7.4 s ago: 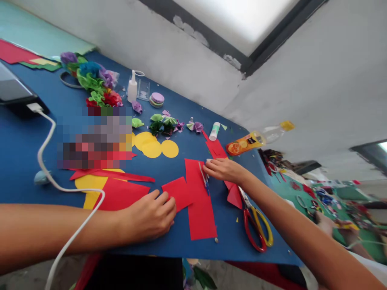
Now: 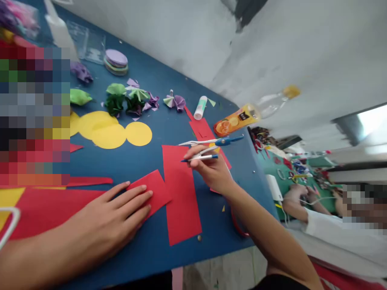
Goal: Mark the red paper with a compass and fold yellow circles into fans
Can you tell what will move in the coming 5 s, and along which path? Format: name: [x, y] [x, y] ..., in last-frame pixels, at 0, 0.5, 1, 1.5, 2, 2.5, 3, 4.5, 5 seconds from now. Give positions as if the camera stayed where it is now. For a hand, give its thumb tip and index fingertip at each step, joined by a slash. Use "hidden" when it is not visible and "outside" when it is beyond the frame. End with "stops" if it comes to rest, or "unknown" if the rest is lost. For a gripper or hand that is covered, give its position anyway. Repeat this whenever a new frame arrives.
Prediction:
blue and silver drawing compass: [212, 148] [207, 196] [190, 195] [169, 175] [170, 183] [173, 181] [175, 181] [173, 192] [177, 188]
small folded red paper: [151, 192] [154, 202] [155, 195] [150, 194] [149, 193] [150, 193] [150, 193] [149, 190] [149, 189]
left hand: [144, 220]/[152, 209] [143, 218]/[142, 214] [145, 214]/[144, 215] [148, 236]/[151, 211] [146, 231]/[151, 211] [145, 231]/[152, 211] [145, 232]/[152, 211] [137, 234]/[151, 216] [136, 234]/[150, 216]
right hand: [192, 160]/[189, 158] [187, 191]/[178, 187] [178, 202]/[162, 193] [153, 186]/[150, 189] [152, 182]/[152, 191] [152, 180]/[152, 189] [153, 183]/[154, 190] [153, 187]/[151, 194] [157, 184]/[156, 192]

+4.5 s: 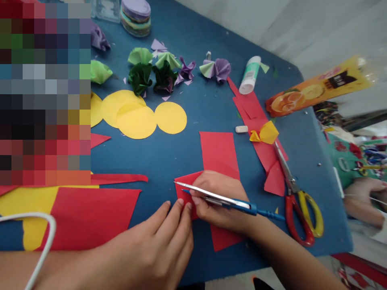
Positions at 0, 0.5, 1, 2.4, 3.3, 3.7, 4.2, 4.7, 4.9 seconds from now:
blue and silver drawing compass: [229, 202] [235, 198] [234, 203] [231, 214] [234, 205] [235, 206] stops
right hand: [196, 191]/[196, 201] [202, 188]/[202, 199] [196, 195]/[200, 206] [194, 201]/[198, 214] [196, 196]/[203, 209] [197, 194]/[202, 208] [198, 199]/[206, 214] stops

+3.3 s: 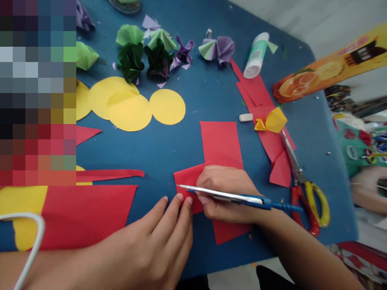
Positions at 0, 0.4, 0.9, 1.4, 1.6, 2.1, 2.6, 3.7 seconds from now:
blue and silver drawing compass: [238, 199] [240, 200] [243, 204] [243, 201] [241, 203] [240, 197] [242, 202] [247, 189]
right hand: [197, 191]/[205, 204] [198, 189]/[203, 202] [199, 193]/[208, 208] [199, 194]/[207, 208] [197, 194]/[208, 208] [199, 189]/[207, 204] [201, 195]/[209, 209] [202, 185]/[212, 199]

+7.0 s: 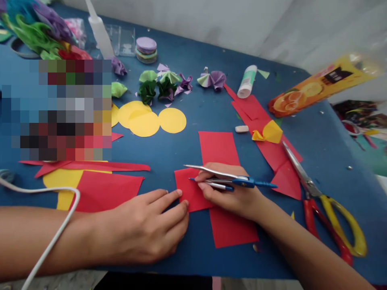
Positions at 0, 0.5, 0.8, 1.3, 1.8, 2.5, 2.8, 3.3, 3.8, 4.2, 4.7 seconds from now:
blue and silver drawing compass: [230, 179] [235, 185] [235, 189] [242, 187] [232, 182] [240, 188] [240, 189] [243, 187] [245, 189] [251, 159] [328, 142]
left hand: [180, 232]/[189, 216] [178, 231]/[187, 216] [176, 233]/[187, 217] [177, 235]/[188, 217] [179, 234]/[187, 216] [178, 234]/[189, 216] [179, 233]/[188, 217] [180, 232]/[189, 216] [179, 234]/[188, 217] [178, 228]/[188, 215] [186, 215]/[186, 207]
right hand: [201, 180]/[198, 181] [204, 188]/[200, 194] [204, 194]/[204, 202] [208, 190]/[208, 199] [199, 179]/[196, 184] [205, 190]/[207, 197] [205, 191]/[208, 200] [206, 189]/[210, 196] [209, 191]/[211, 202] [225, 163]/[225, 171] [270, 142]/[266, 142]

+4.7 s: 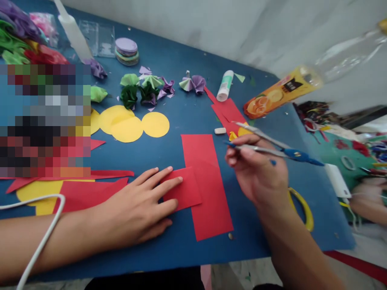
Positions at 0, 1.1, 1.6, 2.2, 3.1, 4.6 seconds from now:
blue and silver drawing compass: [275, 147] [210, 190] [211, 196] [210, 200] [211, 192] [212, 190]
small folded red paper: [180, 189] [170, 198] stops
left hand: [169, 214]/[169, 206] [158, 232]/[171, 217] stops
right hand: [236, 147]/[233, 146] [185, 189]/[180, 193] [183, 189]/[178, 193] [183, 196]/[178, 202] [183, 188]/[180, 194] [184, 186]/[181, 191]

